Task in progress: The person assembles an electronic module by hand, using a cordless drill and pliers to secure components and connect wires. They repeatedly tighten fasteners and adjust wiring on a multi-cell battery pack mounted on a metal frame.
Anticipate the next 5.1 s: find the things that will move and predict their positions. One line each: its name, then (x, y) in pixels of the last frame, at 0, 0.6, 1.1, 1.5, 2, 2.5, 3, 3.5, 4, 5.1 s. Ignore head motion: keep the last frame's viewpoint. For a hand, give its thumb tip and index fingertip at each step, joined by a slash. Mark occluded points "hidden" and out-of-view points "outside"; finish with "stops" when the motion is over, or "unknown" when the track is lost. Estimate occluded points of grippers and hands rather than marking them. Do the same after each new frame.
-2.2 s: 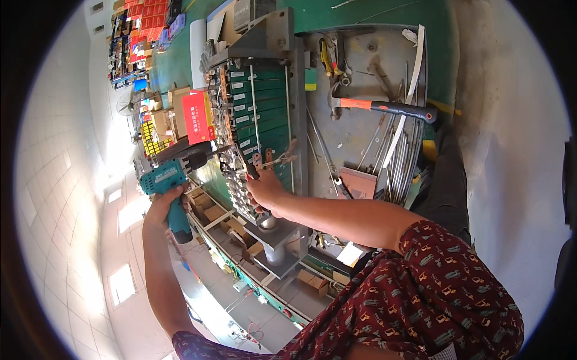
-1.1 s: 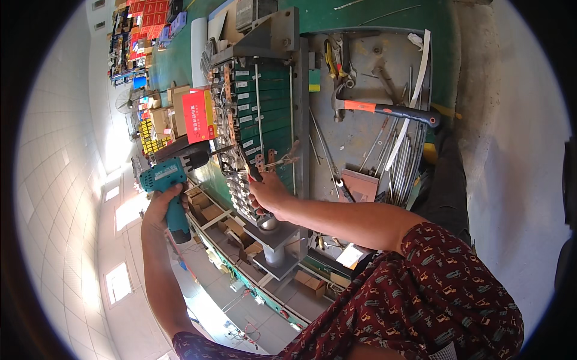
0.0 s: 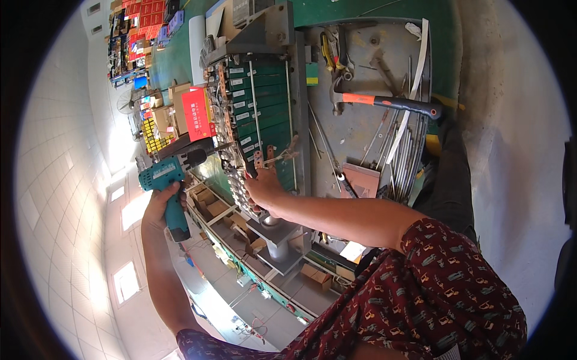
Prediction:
teal cordless drill: (166, 175) (168, 178) (168, 178) (168, 178) (168, 180) (169, 179) (169, 178) (169, 179) (170, 178) (369, 174)
red and black handled pliers: (249, 166) (253, 164) (254, 164) (254, 165) (254, 163) (255, 165) (256, 165) (257, 166) (259, 170) (391, 44)
left hand: (177, 182)/(180, 181) (179, 181)/(182, 182) (181, 182)/(182, 186) (181, 182)/(185, 184) (181, 183)/(183, 184) (181, 183)/(183, 185) (183, 184)/(184, 185) (184, 184)/(186, 185) (190, 184)/(189, 181) (388, 179)/(382, 180)
right hand: (246, 184)/(246, 184) (252, 181)/(253, 181) (256, 182)/(254, 180) (253, 182)/(252, 180) (255, 179)/(255, 179) (255, 180)/(256, 179) (255, 180)/(257, 180) (257, 181)/(257, 180) (262, 177)/(258, 174) (406, 60)/(398, 58)

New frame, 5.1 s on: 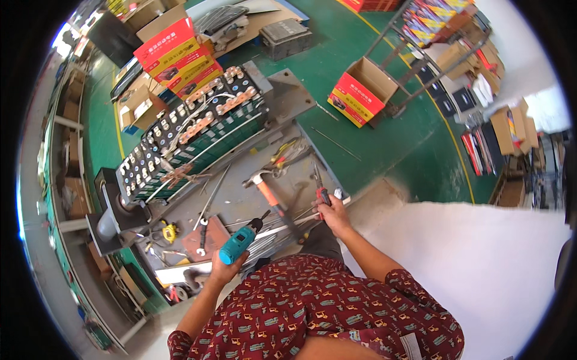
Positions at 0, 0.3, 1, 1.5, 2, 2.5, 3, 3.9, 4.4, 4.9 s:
teal cordless drill: (238, 243) (271, 241) (318, 186) (306, 175) (304, 166) (304, 174) (305, 156) (295, 152) stops
red and black handled pliers: (322, 191) (339, 158) (404, 161) (380, 74) (329, 50) (293, 32) (199, 41) (100, 197) (114, 217) (113, 219)
left hand: (248, 255)/(241, 251) (279, 252)/(268, 247) (319, 198)/(307, 196) (314, 188)/(298, 195) (315, 173)/(301, 185) (318, 185)/(316, 206) (320, 163)/(324, 179) (349, 125)/(359, 134) (269, 54)/(272, 57) (214, 95)/(217, 99)
right hand: (319, 206)/(316, 200) (341, 170)/(337, 167) (405, 169)/(406, 171) (381, 81)/(380, 81) (336, 56)/(335, 56) (298, 34)/(301, 33) (206, 40)/(205, 42) (104, 188)/(104, 191) (120, 209)/(113, 222) (120, 210)/(112, 230)

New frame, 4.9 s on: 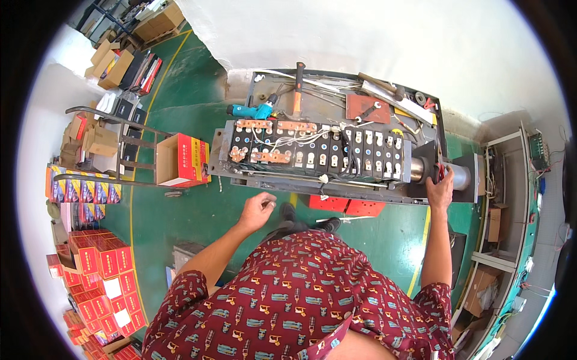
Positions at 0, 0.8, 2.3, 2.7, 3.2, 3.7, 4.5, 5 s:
left hand: (273, 204)/(274, 200) (244, 174)/(233, 150) (334, 114)/(334, 116) (330, 110)/(333, 112) (342, 131)/(338, 131) (345, 115)/(345, 113) (323, 102)/(326, 93) (308, 89)/(312, 81)
right hand: (430, 178)/(448, 167) (429, 178)/(449, 169) (373, 185)/(371, 179) (370, 140)/(373, 131) (360, 120)/(356, 118) (363, 126)/(361, 124) stops

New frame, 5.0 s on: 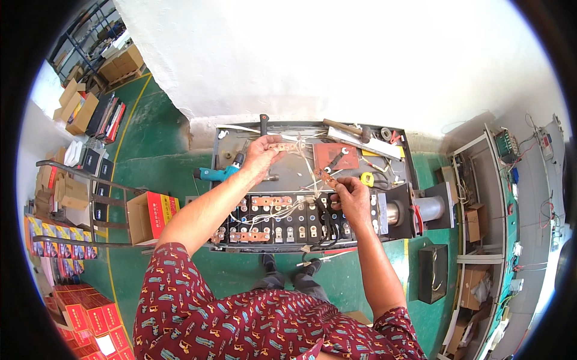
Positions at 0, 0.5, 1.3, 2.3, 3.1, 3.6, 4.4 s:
copper busbar with white wire: (329, 180) (331, 177) (321, 162) (344, 164) (339, 171) (346, 176) (351, 178)
copper busbar with white wire: (284, 147) (285, 147) (312, 146) (334, 147) (327, 152) (343, 158) (352, 158)
copper busbar with white wire: hidden hidden hidden (303, 162) (324, 166) (328, 171) (312, 176)
left hand: (277, 149)/(280, 139) (276, 153)/(281, 140) (294, 145)/(302, 139) (293, 170)/(298, 166) (314, 157)/(319, 162) (305, 190)/(304, 191) (298, 183)/(301, 181)
right hand: (337, 185)/(337, 181) (334, 175)/(337, 170) (321, 144)/(326, 131) (351, 155)/(358, 146) (341, 162)/(347, 156) (351, 167)/(356, 161) (357, 170)/(358, 161)

